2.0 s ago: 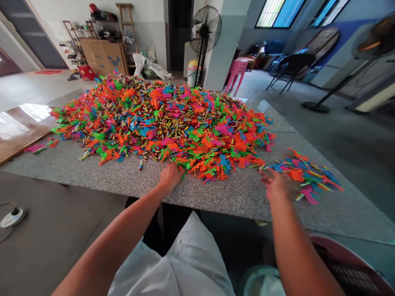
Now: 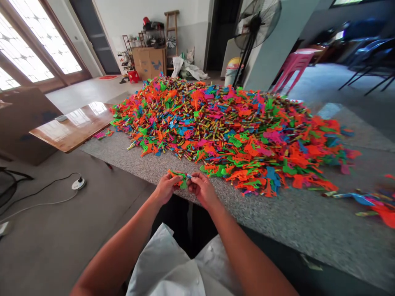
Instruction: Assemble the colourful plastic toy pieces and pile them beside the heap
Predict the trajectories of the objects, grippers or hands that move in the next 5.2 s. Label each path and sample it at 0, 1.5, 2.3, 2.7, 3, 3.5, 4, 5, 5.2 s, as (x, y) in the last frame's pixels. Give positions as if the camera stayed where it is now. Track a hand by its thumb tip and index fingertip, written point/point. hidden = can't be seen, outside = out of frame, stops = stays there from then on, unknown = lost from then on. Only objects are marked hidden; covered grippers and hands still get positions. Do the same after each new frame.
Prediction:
orange plastic toy gun: hidden hidden hidden hidden hidden (230, 177) (221, 177) (220, 179) (221, 183)
gold toy barrel: hidden hidden hidden hidden hidden hidden (233, 186) (237, 191) (237, 194)
left hand: (183, 176)/(184, 176) (247, 189)/(252, 178) (204, 166)/(203, 156) (224, 184)/(230, 177) (241, 192)/(248, 188) (239, 181)/(233, 186) (227, 184)/(221, 189) (225, 186)/(220, 191) (224, 190)/(218, 195)
right hand: (191, 178)/(192, 177) (267, 184)/(273, 178) (235, 183)/(232, 186) (274, 190)/(277, 191) (270, 186)/(272, 189) (239, 196)/(234, 193) (230, 190)/(226, 183) (228, 191)/(226, 189) (229, 194)/(226, 192)

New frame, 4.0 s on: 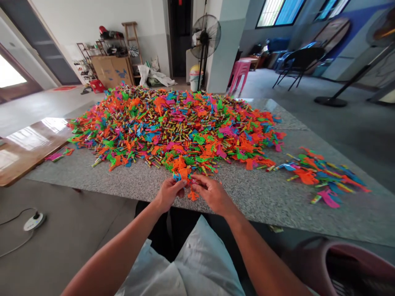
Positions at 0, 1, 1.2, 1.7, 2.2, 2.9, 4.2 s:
orange plastic toy gun: (184, 174) (184, 177) (184, 180) (191, 189) (261, 171) hidden hidden
blue plastic toy gun: hidden hidden hidden (201, 183) (201, 183) (193, 170) (190, 179)
gold toy barrel: (195, 181) (198, 185) (198, 187) (202, 194) hidden hidden hidden
left hand: (188, 180)/(186, 186) (187, 182)/(185, 188) (187, 186)/(185, 192) (193, 196)/(187, 205) (194, 187)/(194, 183) (192, 174)/(189, 176) (189, 183)/(191, 185)
right hand: (192, 185)/(190, 179) (190, 186)/(190, 185) (191, 188)/(191, 188) (195, 197)/(198, 196) (266, 174)/(266, 176) (216, 175)/(214, 174) (195, 181)/(192, 182)

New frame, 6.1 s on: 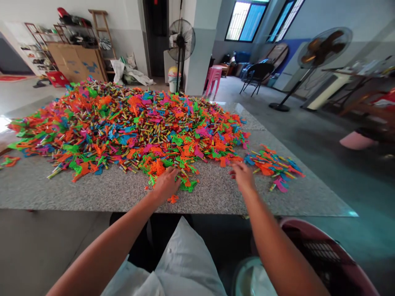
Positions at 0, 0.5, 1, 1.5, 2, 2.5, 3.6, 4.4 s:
orange plastic toy gun: hidden hidden (157, 171) (162, 176) (163, 175) (167, 176) hidden hidden
left hand: (180, 179)/(182, 173) (180, 183)/(181, 180) (157, 174)/(155, 178) (168, 180)/(167, 181) (167, 179)/(164, 186) (169, 181)/(166, 190) (181, 186)/(178, 177) (164, 175)/(165, 171)
right hand: (230, 164)/(229, 162) (193, 163)/(191, 160) (196, 167)/(197, 169) (174, 175)/(175, 175) (174, 180)/(175, 179) (175, 179)/(176, 180) (233, 165)/(232, 165) (184, 174)/(183, 174)

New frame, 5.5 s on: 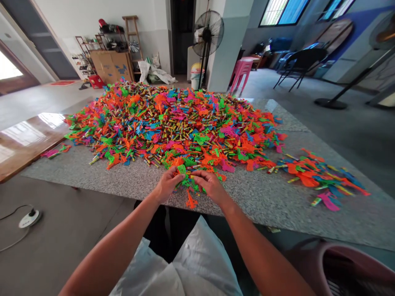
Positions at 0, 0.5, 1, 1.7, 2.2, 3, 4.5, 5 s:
green plastic toy gun: (182, 170) (184, 173) (188, 178) (241, 169) (289, 177) stops
orange plastic toy gun: hidden hidden hidden hidden hidden (178, 165) (178, 178) (232, 169)
gold toy barrel: (193, 176) (195, 179) (197, 183) hidden hidden hidden hidden hidden
left hand: (187, 175)/(185, 172) (189, 177)/(187, 176) (192, 186)/(191, 184) (193, 185)/(194, 180) (200, 189)/(201, 182) (181, 172)/(176, 172) (181, 174)/(179, 173) (180, 176)/(178, 175)
right hand: (193, 177)/(190, 176) (194, 180)/(191, 179) (194, 183)/(196, 182) (249, 171)/(251, 173) (220, 178)/(221, 174) (195, 183)/(195, 185) (188, 183)/(187, 184) (243, 172)/(242, 174)

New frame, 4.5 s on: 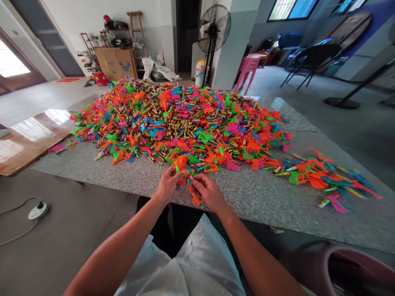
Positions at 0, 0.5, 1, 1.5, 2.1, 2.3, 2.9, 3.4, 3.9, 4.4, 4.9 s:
orange plastic toy gun: (183, 175) (237, 168) hidden hidden hidden hidden hidden hidden hidden hidden hidden
green plastic toy gun: hidden (201, 179) (201, 179) (201, 179) (181, 171) (175, 171) (185, 178) (185, 179) (186, 180) (187, 187) (228, 178)
gold toy barrel: hidden hidden hidden hidden hidden hidden (195, 170) (194, 178) (195, 179) (193, 185) hidden
left hand: (186, 171)/(183, 171) (184, 173)/(182, 173) (180, 173)/(183, 165) (195, 185)/(192, 185) (184, 175)/(183, 177) (181, 175)/(179, 175) (187, 183)/(186, 188) (189, 187)/(186, 195) (190, 190)/(185, 197) (190, 192)/(186, 199) (184, 177)/(183, 175)
right hand: (193, 180)/(192, 181) (249, 171)/(248, 173) (210, 184)/(209, 179) (206, 188)/(205, 184) (195, 174)/(193, 173) (192, 173)/(192, 171) (191, 172)/(192, 172) (192, 179)/(191, 177) (192, 182)/(192, 178) (193, 187)/(192, 186) (240, 177)/(239, 179)

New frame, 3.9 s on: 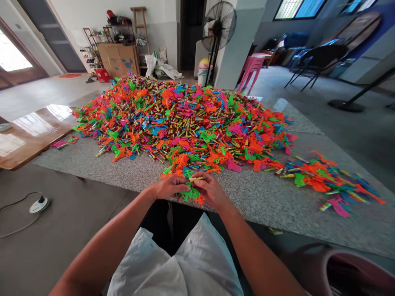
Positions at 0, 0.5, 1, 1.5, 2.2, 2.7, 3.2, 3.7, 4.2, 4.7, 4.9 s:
green plastic toy gun: (188, 179) (189, 186) (229, 179) hidden hidden hidden hidden hidden hidden hidden hidden
left hand: (191, 189)/(186, 196) (191, 192)/(187, 198) (186, 176)/(184, 174) (182, 175)/(177, 175) stops
right hand: (194, 181)/(193, 177) (195, 186)/(193, 185) (241, 177)/(241, 180) (273, 170)/(272, 169) (265, 160)/(268, 160) (237, 170)/(238, 161) (284, 175)/(283, 173) (311, 179)/(314, 175) (305, 170)/(311, 169) (332, 186)/(337, 179) (333, 192)/(351, 187)

